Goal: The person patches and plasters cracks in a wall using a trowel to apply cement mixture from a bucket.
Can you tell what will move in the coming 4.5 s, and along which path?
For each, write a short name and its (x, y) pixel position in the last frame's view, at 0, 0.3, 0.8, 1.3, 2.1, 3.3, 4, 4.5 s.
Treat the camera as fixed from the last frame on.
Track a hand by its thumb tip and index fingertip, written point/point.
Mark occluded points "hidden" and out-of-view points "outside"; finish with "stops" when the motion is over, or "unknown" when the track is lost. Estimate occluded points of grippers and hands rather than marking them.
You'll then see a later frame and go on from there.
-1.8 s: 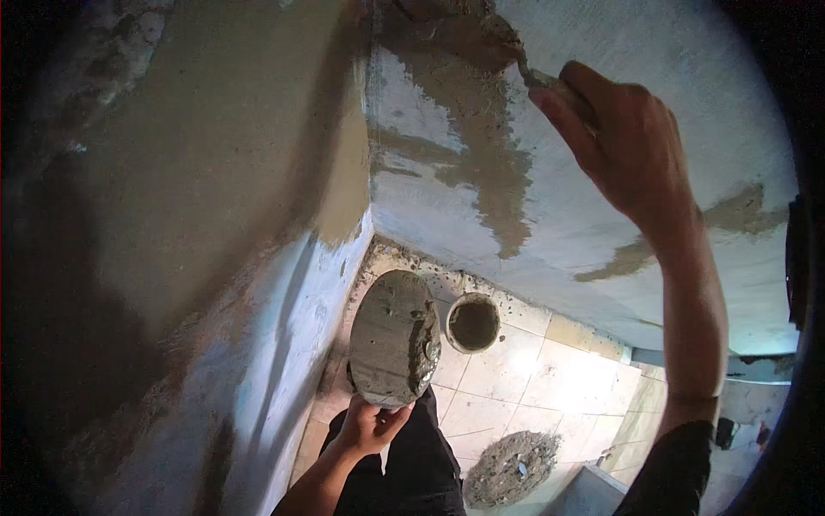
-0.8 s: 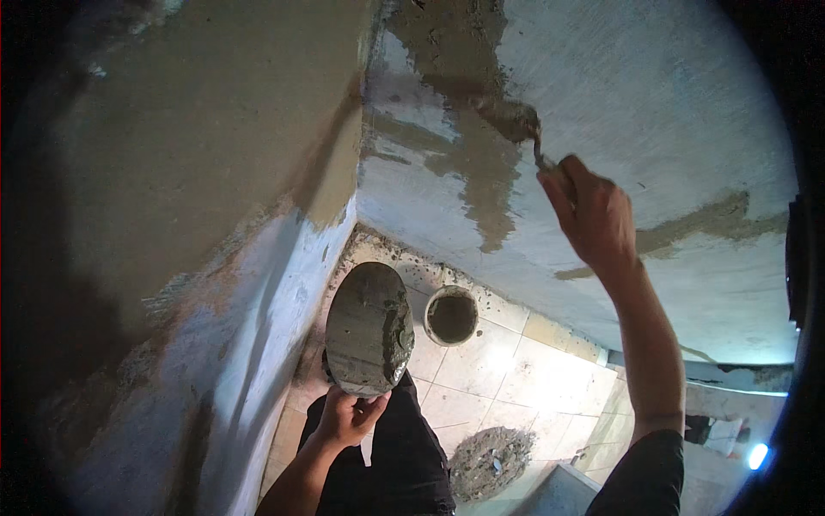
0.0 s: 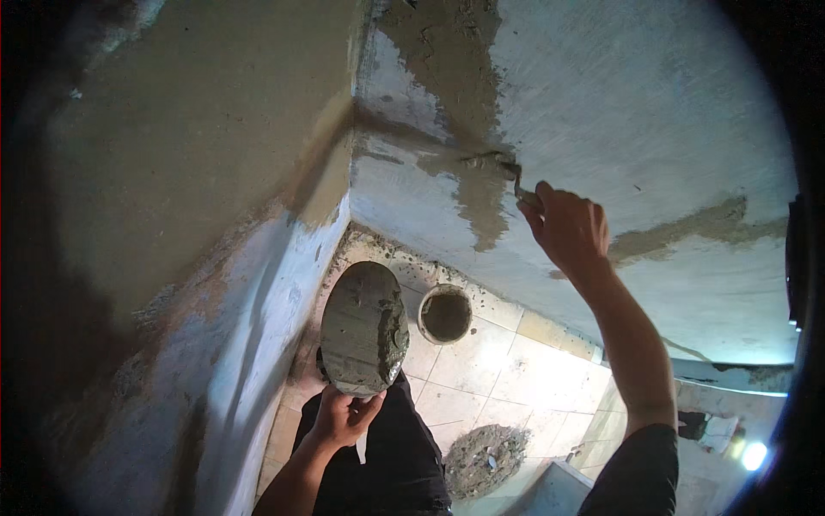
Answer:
small pointed trowel: (507, 172) (524, 48) (502, 161) (503, 182) (501, 143) (498, 202) (536, 182) (485, 220)
large oval-bladed trowel: (365, 330) (364, 331) (356, 332) (364, 332) (359, 331) (351, 327) (353, 328) (346, 326)
left hand: (380, 394)/(378, 394) (380, 396)/(378, 396) (372, 395)/(369, 397) (377, 397)/(370, 401) (373, 395)/(364, 405) (366, 393)/(358, 404) (367, 395)/(358, 404) (362, 390)/(355, 398)
right hand: (525, 204)/(544, 205) (547, 130)/(572, 136) (521, 206)/(538, 207) (518, 222)/(535, 226) (512, 194)/(530, 187) (516, 234)/(532, 240) (548, 227)/(562, 226) (490, 257)/(501, 252)

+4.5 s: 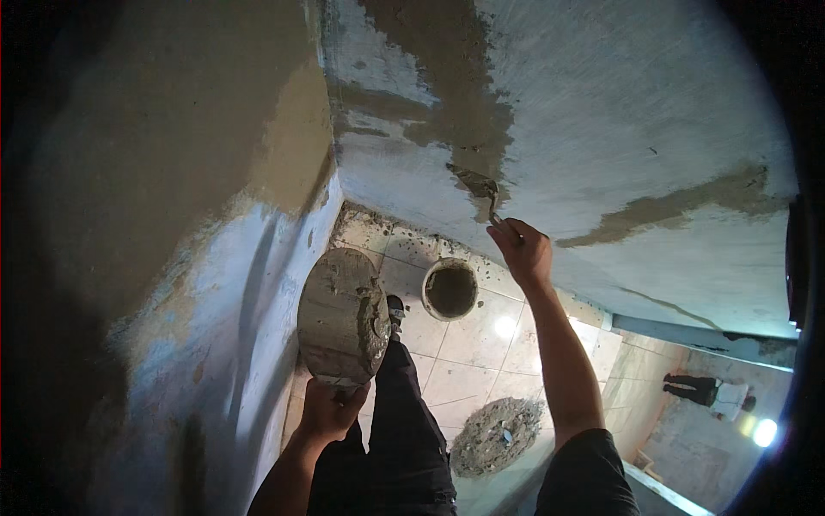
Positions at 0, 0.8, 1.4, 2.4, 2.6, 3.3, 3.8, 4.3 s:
small pointed trowel: (485, 191) (483, 176) (489, 172) (491, 168) (478, 172) (490, 281) (499, 331) (691, 429)
large oval-bladed trowel: (343, 319) (351, 320) (351, 321) (350, 325) (347, 323) (365, 323) (243, 515) outside
left hand: (366, 386)/(359, 394) (371, 385)/(362, 396) (371, 387)/(360, 400) (368, 391)/(359, 403) (369, 390)/(357, 406) (385, 427)/(368, 434) outside outside
right hand: (493, 232)/(505, 225) (501, 212)/(512, 217) (509, 203)/(521, 209) (508, 204)/(521, 205) (503, 217)/(515, 206) (485, 357)/(513, 329) (482, 401)/(512, 385) (655, 481)/(621, 479)

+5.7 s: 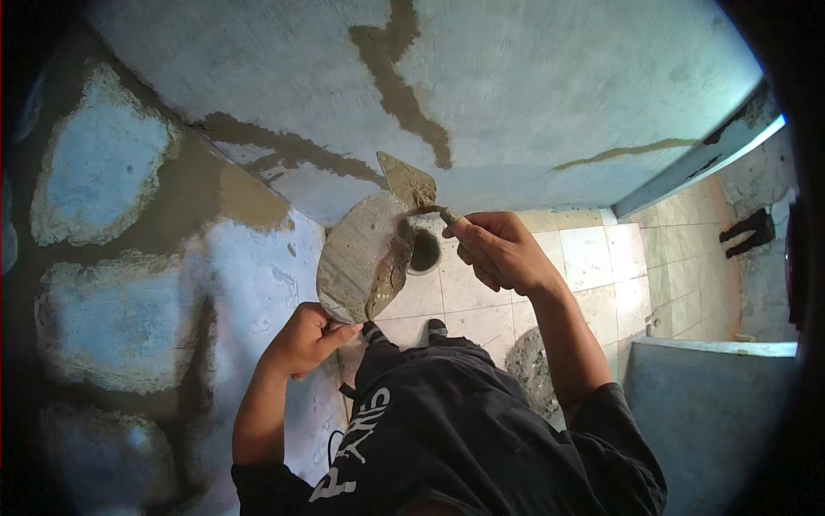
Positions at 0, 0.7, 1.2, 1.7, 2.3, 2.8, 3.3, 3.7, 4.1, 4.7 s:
small pointed trowel: (416, 192) (423, 211) (439, 188) (437, 201) (425, 232) (417, 232) (416, 236) (470, 269) (449, 208) (369, 231)
large oval-bladed trowel: (365, 259) (343, 231) (369, 259) (383, 264) (402, 287) (405, 279) (406, 280) (400, 275) (327, 227) (301, 252)
left hand: (356, 326)/(353, 331) (346, 299)/(332, 322) (368, 329)/(362, 335) (355, 334)/(348, 340) (344, 344)/(364, 336) (354, 330)/(381, 318) (358, 320)/(351, 344) (362, 326)/(357, 347) (353, 284)/(347, 303) (341, 299)/(341, 320)
right hand: (464, 218)/(451, 240) (455, 249)/(457, 272) (474, 233)/(469, 243) (482, 256)/(484, 243) (492, 283)/(486, 256) (487, 288)/(486, 265) (485, 295)/(497, 281) (482, 291)/(486, 281) (478, 270)/(484, 250) (418, 266)/(406, 245)

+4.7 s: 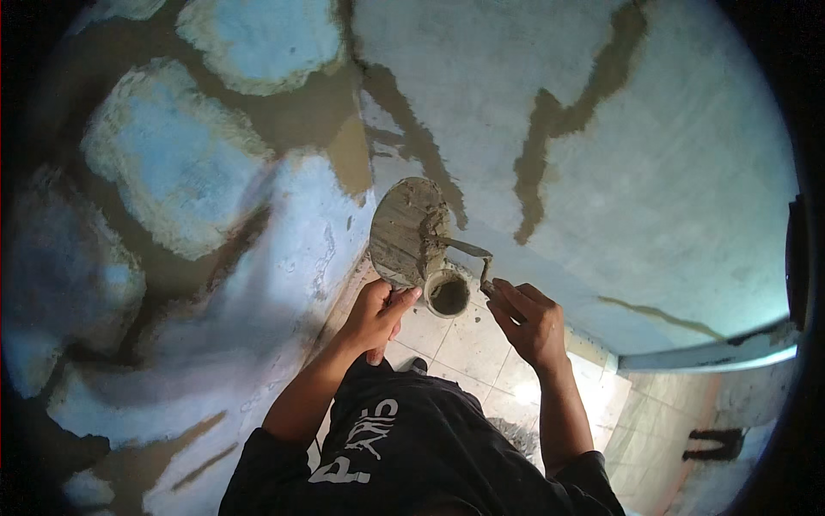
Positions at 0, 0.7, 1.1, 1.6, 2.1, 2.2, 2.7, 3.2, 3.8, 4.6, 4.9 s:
small pointed trowel: (477, 255) (408, 160) (397, 110) (391, 100) (383, 97) (385, 96) (385, 83) (382, 94) (390, 97) (377, 49) (382, 76)
large oval-bladed trowel: (409, 233) (357, 155) (360, 121) (358, 119) (364, 137) (363, 144) (367, 120) (366, 114) (365, 114) (365, 106) (364, 107)
left hand: (416, 293)/(401, 310) (369, 196)/(365, 211) (370, 150)/(368, 166) (370, 146)/(371, 157) (375, 163)/(375, 172) (370, 171)/(371, 179) (372, 146)/(369, 155) (373, 142)/(371, 150) (375, 140)/(367, 152) (374, 131)/(375, 138) (374, 131)/(373, 141)
right hand: (496, 307)/(499, 285) (423, 195)/(423, 176) (417, 136)/(413, 120) (398, 116)/(398, 104) (393, 118)/(397, 105) (390, 119)/(395, 106) (386, 106)/(394, 101) (394, 112)/(399, 106) (405, 125)/(408, 117) (391, 72)/(400, 72) (395, 96)/(404, 96)

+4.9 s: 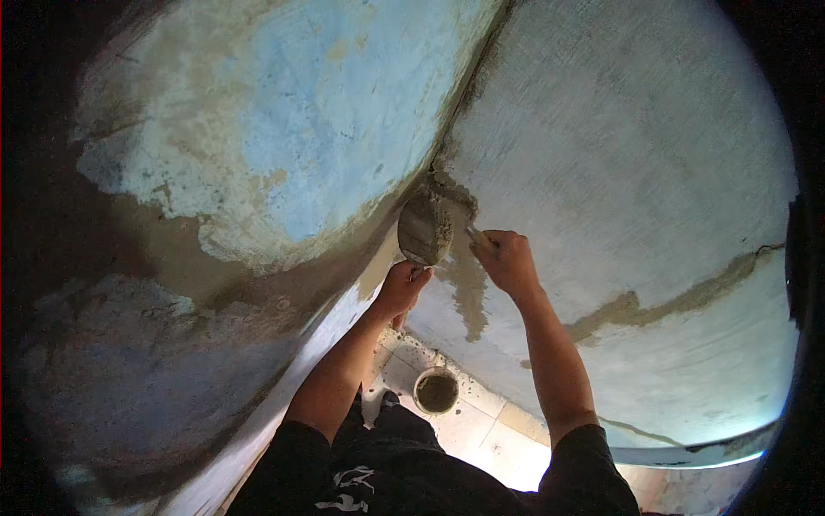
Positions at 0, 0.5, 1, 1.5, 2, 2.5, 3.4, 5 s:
small pointed trowel: (465, 205) (473, 197) (466, 196) (474, 197) (467, 182) (467, 182) (463, 251) (447, 226)
large oval-bladed trowel: (424, 230) (422, 228) (412, 247) (418, 247) (409, 262) (412, 261) (418, 260) (403, 253)
left hand: (431, 271)/(425, 280) (428, 272)/(421, 283) (417, 291)/(411, 298) (419, 291)/(413, 296) (414, 303)/(405, 310) (418, 303)/(408, 310) (418, 304)/(408, 312) (411, 305)/(404, 316)
right hand: (477, 245)/(485, 243) (481, 238)/(490, 242) (475, 239)/(485, 237) (477, 235)/(487, 237) (481, 218)/(489, 216) (480, 219)/(490, 219) (492, 274)/(485, 286) (444, 268)/(452, 252)

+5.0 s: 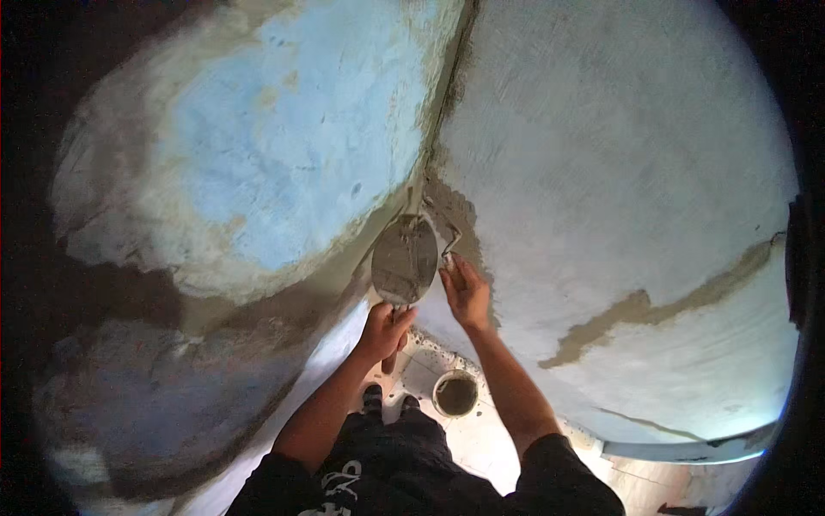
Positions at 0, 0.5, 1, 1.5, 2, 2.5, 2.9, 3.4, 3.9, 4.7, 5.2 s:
small pointed trowel: (447, 231) (430, 202) (433, 210) (428, 202) (440, 205) (435, 194) (431, 188) (436, 187) (434, 187) (441, 224) (452, 192)
large oval-bladed trowel: (404, 261) (378, 312) (372, 319) (375, 317) (371, 319) (377, 323) (378, 323) (376, 324) (382, 324) (381, 320) (387, 316)
left hand: (415, 313)/(409, 324) (388, 365)/(383, 375) (379, 373)/(372, 385) (382, 370)/(378, 377) (378, 370)/(371, 384) (381, 374)/(376, 384) (383, 376)/(376, 387) (383, 380)/(378, 385) (386, 377)/(380, 386) (387, 374)/(380, 384) (389, 374)/(377, 390)
right hand: (447, 273)/(454, 256) (414, 242)/(424, 232) (411, 247)/(425, 237) (408, 241)/(422, 232) (417, 242)/(429, 233) (413, 238)/(425, 228) (414, 228)/(426, 218) (417, 230)/(428, 222) (416, 231)/(427, 222) (443, 273)/(451, 256) (463, 230)/(470, 229)

